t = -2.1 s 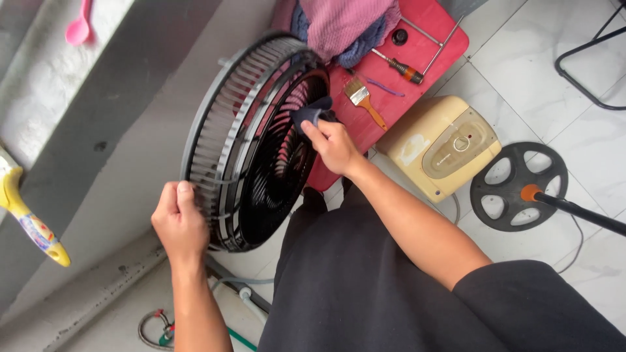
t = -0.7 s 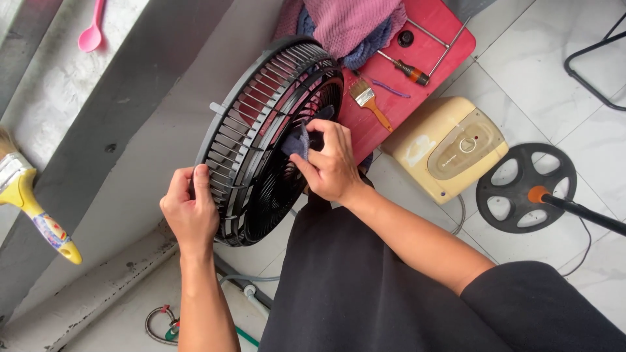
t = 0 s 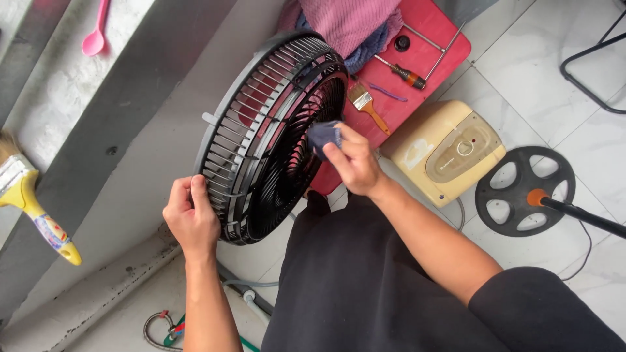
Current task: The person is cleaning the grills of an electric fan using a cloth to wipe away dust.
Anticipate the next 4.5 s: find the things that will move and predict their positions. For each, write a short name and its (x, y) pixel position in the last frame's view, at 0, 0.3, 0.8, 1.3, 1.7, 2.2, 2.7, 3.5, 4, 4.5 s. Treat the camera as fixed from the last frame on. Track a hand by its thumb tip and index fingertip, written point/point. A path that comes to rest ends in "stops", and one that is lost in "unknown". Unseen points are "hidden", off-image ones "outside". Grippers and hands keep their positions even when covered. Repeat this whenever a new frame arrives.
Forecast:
black round fan grill: (272, 138) (276, 132) (271, 132) (278, 147) (273, 145) (271, 147) (271, 149) (272, 153) (269, 152) (268, 156)
small dark blue cloth: (323, 137) (302, 135) (315, 120) (311, 145) (311, 135) (297, 139) (313, 132) (303, 135) (315, 140) (304, 143)
left hand: (195, 175)/(205, 185) (203, 177)/(213, 184) (201, 178)/(211, 188) (215, 150)/(215, 174) (209, 157)/(212, 183) (208, 158)/(211, 183) (205, 160)/(211, 183) (211, 167)/(214, 190) (204, 171)/(210, 194) (200, 175)/(207, 198)
right hand: (325, 141)/(316, 150) (301, 147)/(321, 161) (317, 132)/(319, 144) (311, 151)/(316, 165) (305, 147)/(314, 159) (297, 149)/(308, 162) (312, 138)/(320, 156) (301, 142)/(309, 154) (317, 137)/(321, 158) (303, 137)/(312, 158)

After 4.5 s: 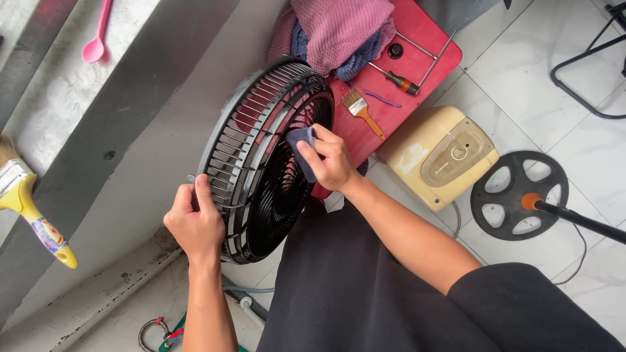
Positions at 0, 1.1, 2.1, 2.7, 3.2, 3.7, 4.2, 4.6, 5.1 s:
black round fan grill: (266, 160) (266, 165) (275, 161) (274, 158) (267, 146) (267, 138) (273, 139) (263, 140) (263, 138)
small dark blue cloth: (301, 148) (310, 152) (324, 148) (312, 152) (304, 154) (296, 148) (316, 143) (299, 144) (308, 130)
left hand: (199, 179)/(206, 202) (196, 192)/(202, 213) (202, 213)/(210, 231) (214, 145)/(210, 172) (191, 163)/(198, 187) (199, 165)/(204, 190) (204, 157)/(207, 183) (192, 165)/(198, 190) (194, 169)/(202, 192)
right hand: (300, 142)/(309, 163) (311, 152)/(315, 171) (321, 153)/(323, 167) (307, 156)/(309, 152) (299, 162)/(299, 162) (294, 155)/(307, 170) (314, 137)/(315, 161) (298, 152)/(304, 164) (306, 135)/(314, 156)

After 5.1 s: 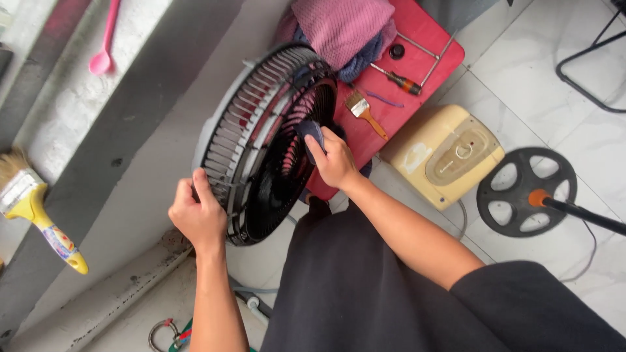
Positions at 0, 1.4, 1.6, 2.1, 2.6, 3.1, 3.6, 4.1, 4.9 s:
small dark blue cloth: (310, 135) (317, 138) (303, 137) (318, 139) (309, 129) (329, 136) (321, 133) (316, 121) (326, 127)
left hand: (200, 176)/(208, 199) (196, 190)/(205, 210) (200, 189)/(208, 210) (189, 193)/(201, 214) (194, 194)/(204, 215) (190, 197)/(199, 219) stops
right hand: (308, 140)/(317, 160) (312, 142)/(321, 166) (300, 145)/(314, 165) (317, 136)/(324, 158) (308, 129)/(317, 151) (326, 132)/(331, 156) (318, 130)/(325, 151) (311, 118)/(320, 143) (323, 124)/(325, 150)

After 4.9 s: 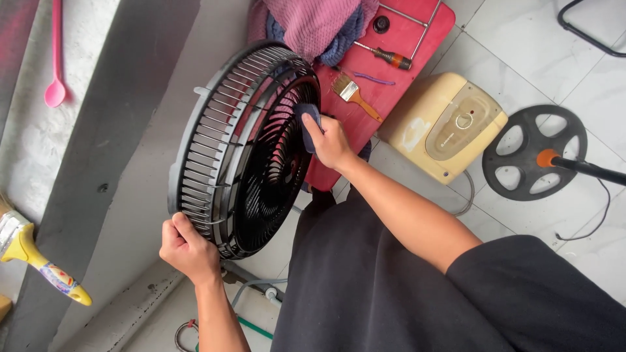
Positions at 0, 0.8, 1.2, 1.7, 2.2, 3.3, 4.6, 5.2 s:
black round fan grill: (246, 150) (238, 152) (241, 152) (239, 157) (240, 170) (246, 173) stops
small dark blue cloth: (308, 121) (308, 119) (308, 118) (305, 113) (307, 130) (279, 145) (293, 134) (301, 129)
left hand: (178, 217)/(193, 237) (168, 224)/(183, 246) (170, 226)/(187, 245) (169, 228)/(185, 250) (157, 203)/(165, 226) (177, 233)/(192, 254) (179, 238)/(196, 259) (181, 240)/(196, 262)
right hand: (304, 119)/(311, 146) (309, 115)/(319, 139) (305, 113)/(315, 136) (303, 103)/(318, 125) (302, 124)/(312, 145) (277, 150)/(293, 168) (289, 129)/(302, 153) (297, 122)/(308, 147)

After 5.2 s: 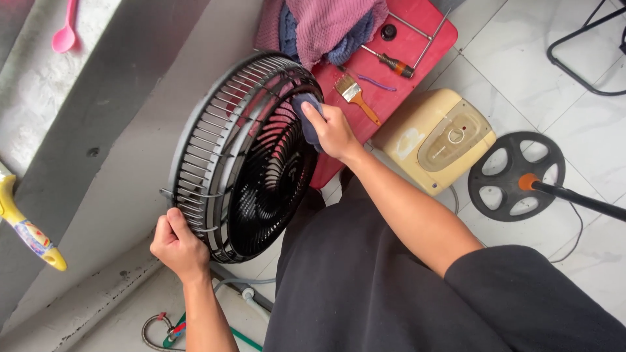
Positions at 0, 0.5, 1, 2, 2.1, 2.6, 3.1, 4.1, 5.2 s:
black round fan grill: (246, 157) (248, 156) (244, 157) (243, 154) (245, 157) (243, 157) (231, 141) (232, 156) (233, 152)
small dark blue cloth: (307, 114) (313, 112) (315, 113) (325, 128) (326, 119) (319, 117) (324, 133) (270, 132) (265, 145)
left hand: (173, 212)/(186, 237) (172, 210)/(185, 235) (169, 209)/(182, 236) (169, 209)/(183, 235) (168, 211)/(184, 235) (169, 214)/(185, 238) (152, 186)/(172, 217) (157, 147)/(161, 190) (173, 141)/(174, 185)
right hand: (304, 108)/(312, 134) (311, 102)/(313, 127) (317, 100)/(319, 123) (324, 111)/(324, 130) (328, 98)/(327, 115) (319, 100)/(321, 120) (323, 127)/(322, 147) (269, 127)/(291, 146) (266, 149)/(279, 159)

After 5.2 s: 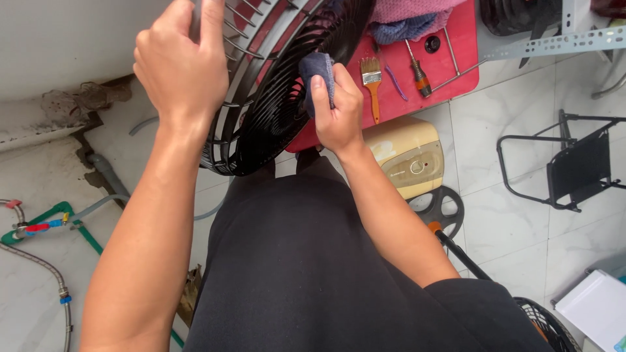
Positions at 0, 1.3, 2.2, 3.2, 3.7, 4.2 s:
black round fan grill: (279, 61) (283, 61) (294, 60) (293, 59) (299, 62) (297, 57)
small dark blue cloth: (316, 76) (313, 111) (316, 111) (331, 98) (338, 91) (329, 105)
left hand: outside/(183, 52) outside/(185, 52) outside/(194, 46) (204, 52)/(197, 68) (234, 21)/(209, 75) (224, 5)/(195, 64)
right hand: (320, 81)/(318, 101) (329, 87)/(313, 99) (326, 95)/(326, 121) (336, 88)/(335, 116) (342, 90)/(334, 107) (336, 101)/(331, 125)

